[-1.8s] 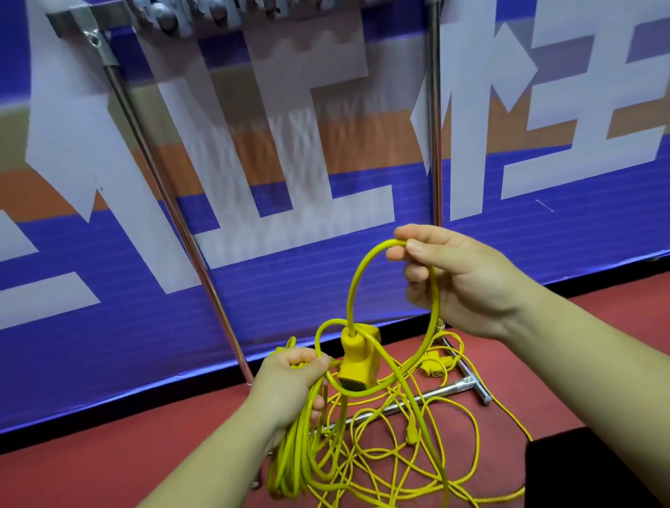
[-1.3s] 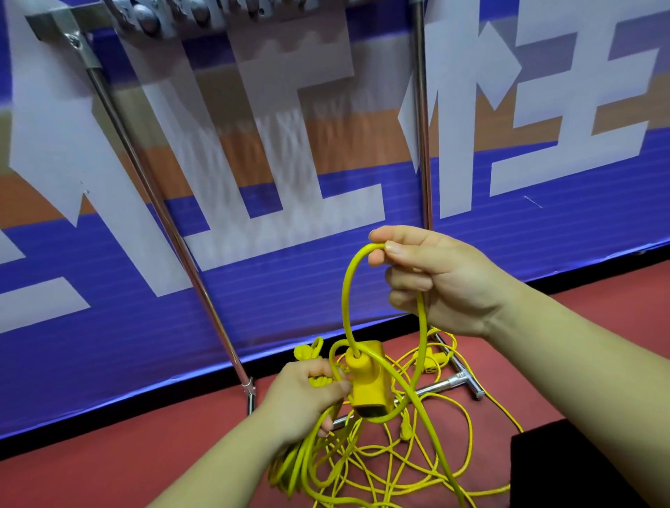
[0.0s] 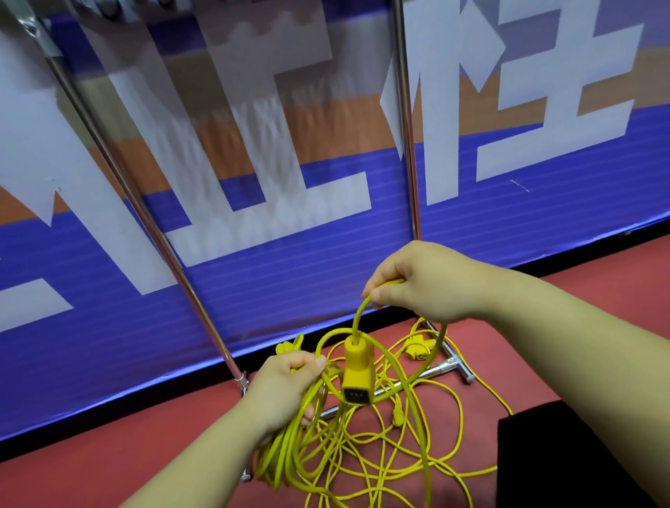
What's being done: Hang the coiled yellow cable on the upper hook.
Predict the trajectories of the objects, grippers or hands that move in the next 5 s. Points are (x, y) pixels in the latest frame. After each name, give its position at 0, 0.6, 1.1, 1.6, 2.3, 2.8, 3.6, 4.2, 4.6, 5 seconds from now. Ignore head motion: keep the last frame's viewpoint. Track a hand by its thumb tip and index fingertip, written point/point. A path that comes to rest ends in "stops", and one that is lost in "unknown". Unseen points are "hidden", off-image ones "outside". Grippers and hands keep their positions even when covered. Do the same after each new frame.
yellow extension cable with socket: (301, 435) (290, 429) (272, 422) (259, 366) (194, 360) (220, 409) (259, 383) (286, 406) (263, 371) (234, 365)
left hand: (325, 356)/(326, 376) (307, 349)/(309, 369) (298, 369)/(293, 357) (245, 308)/(240, 295) (136, 304)/(125, 303) (233, 355)/(230, 337) (264, 344)/(253, 329) (269, 305)/(301, 337) (243, 316)/(241, 321) (199, 312)/(206, 320)
right hand: (369, 290)/(363, 296) (409, 198)/(391, 193) (411, 276)/(400, 262) (329, 386)/(346, 369) (314, 404)/(342, 417) (295, 319)/(299, 313) (370, 309)/(380, 312) (315, 314)/(328, 315) (355, 319)/(364, 322) (353, 344)/(357, 356)

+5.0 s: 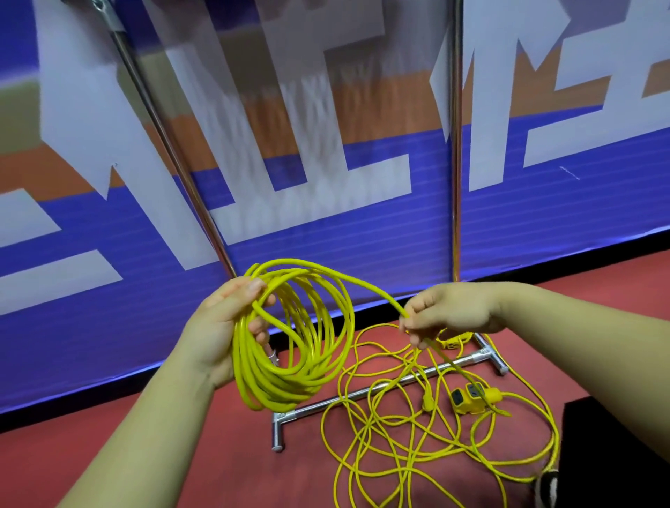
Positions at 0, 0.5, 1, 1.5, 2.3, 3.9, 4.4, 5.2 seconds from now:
yellow extension cable with socket: (290, 335) (264, 377) (270, 339) (326, 357) (312, 359) (332, 363) (357, 372) (369, 347)
left hand: (261, 282)/(267, 290) (261, 313)/(259, 312) (263, 299)/(260, 283) (328, 320)/(325, 296) (309, 316)/(307, 295) (337, 328)/(333, 302) (369, 348)/(364, 300) (382, 313)/(358, 268)
right hand: (403, 323)/(406, 335) (392, 254)/(386, 271) (439, 292)/(440, 294) (392, 268)/(383, 263) (421, 315)/(427, 319) (381, 272)/(379, 271) (375, 285)/(372, 285) (373, 265)/(372, 271)

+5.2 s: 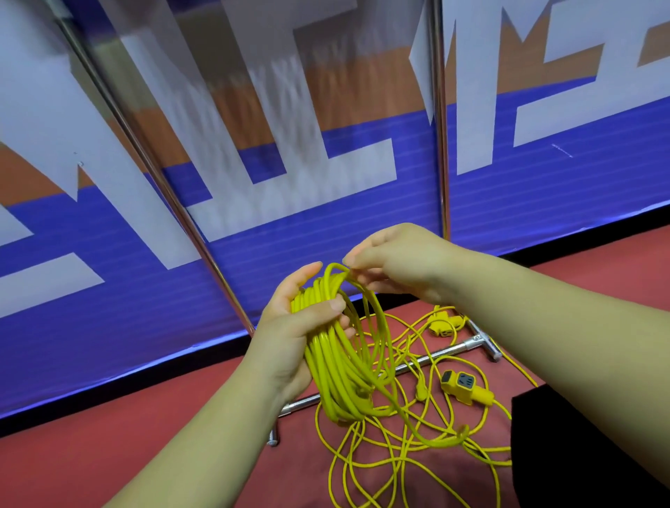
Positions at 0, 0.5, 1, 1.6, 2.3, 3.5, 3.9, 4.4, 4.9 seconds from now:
yellow extension cable with socket: (343, 348) (279, 327) (223, 335) (219, 356) (226, 350) (219, 374) (263, 328) (246, 329) (265, 344)
left hand: (353, 313)/(331, 264) (261, 279)/(247, 245) (161, 278)/(155, 263) (196, 316)/(189, 280) (207, 297)/(194, 279) (193, 316)/(182, 303) (213, 282)/(210, 258) (174, 296)/(184, 252) (228, 319)/(233, 264)
right hand: (346, 261)/(347, 266) (346, 383)/(356, 356) (366, 434)/(376, 416) (368, 297)/(363, 299) (357, 313)/(361, 298) (406, 401)/(406, 397) (409, 387)/(465, 394) (456, 373)/(487, 378) (415, 295)/(412, 296)

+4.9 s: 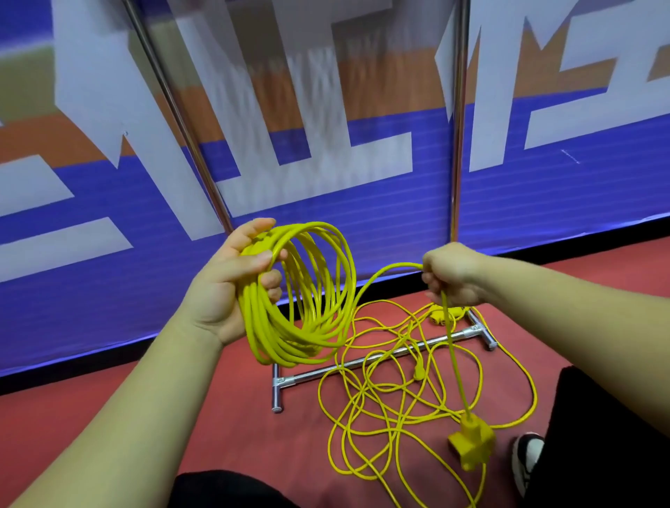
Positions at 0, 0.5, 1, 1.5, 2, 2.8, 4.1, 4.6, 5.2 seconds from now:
yellow extension cable with socket: (296, 296) (327, 316) (348, 299) (377, 309) (376, 313) (380, 315) (399, 233) (314, 121) outside
left hand: (281, 260)/(280, 221) (329, 288)/(331, 246) (351, 275)/(343, 229) (374, 272)/(372, 228) (373, 301)/(379, 257) (348, 292)/(365, 245) (348, 233)/(322, 188) (267, 105)/(220, 14) outside
right hand: (426, 271)/(424, 270) (385, 256)/(373, 252) (378, 244)/(374, 229) (382, 223)/(386, 213) (394, 301)/(365, 179) (384, 283)/(351, 223) (430, 213)/(406, 153) (368, 90)/(380, 15) outside

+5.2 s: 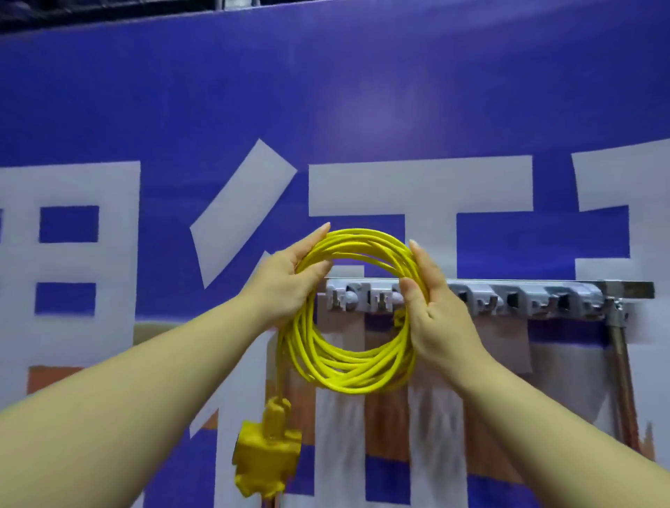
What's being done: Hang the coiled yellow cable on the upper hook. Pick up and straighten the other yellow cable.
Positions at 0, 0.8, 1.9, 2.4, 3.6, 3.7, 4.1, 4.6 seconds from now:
yellow extension cable with socket: (351, 311) (352, 316) (361, 336) (352, 350) stops
left hand: (327, 256)/(328, 220) (329, 257)/(331, 237) (330, 318)/(326, 274) outside/(337, 431) outside outside outside outside
right hand: (401, 276)/(408, 238) (392, 279)/(397, 248) (413, 343)/(402, 303) outside/(426, 481) outside outside outside outside

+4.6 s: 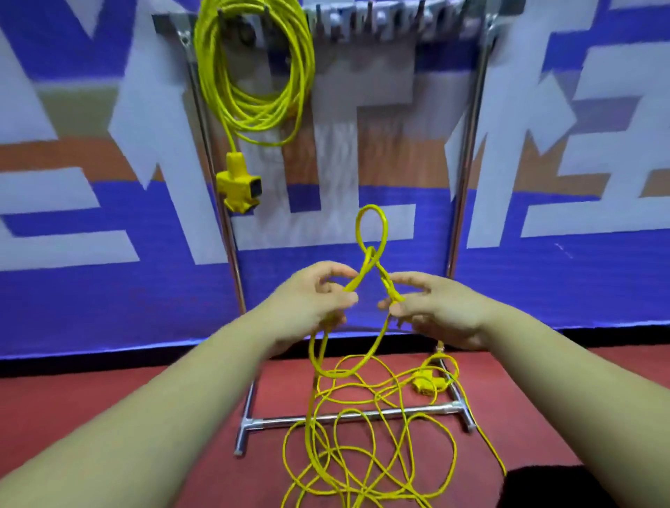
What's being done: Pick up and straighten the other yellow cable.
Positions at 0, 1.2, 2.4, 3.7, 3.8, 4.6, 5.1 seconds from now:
yellow extension cable with socket: (366, 403) (335, 404) (343, 400) (345, 402) stops
left hand: (353, 299)/(357, 280) (298, 330)/(305, 311) (283, 296)/(297, 289) (294, 319)/(300, 307) (285, 311)/(287, 296) (308, 336)/(317, 319) (302, 349)/(317, 316)
right hand: (390, 317)/(382, 285) (345, 323)/(348, 293) (344, 294)/(339, 279) (356, 284)/(351, 284) (366, 279)/(362, 280) (361, 283)/(352, 277) (350, 282)/(341, 279)

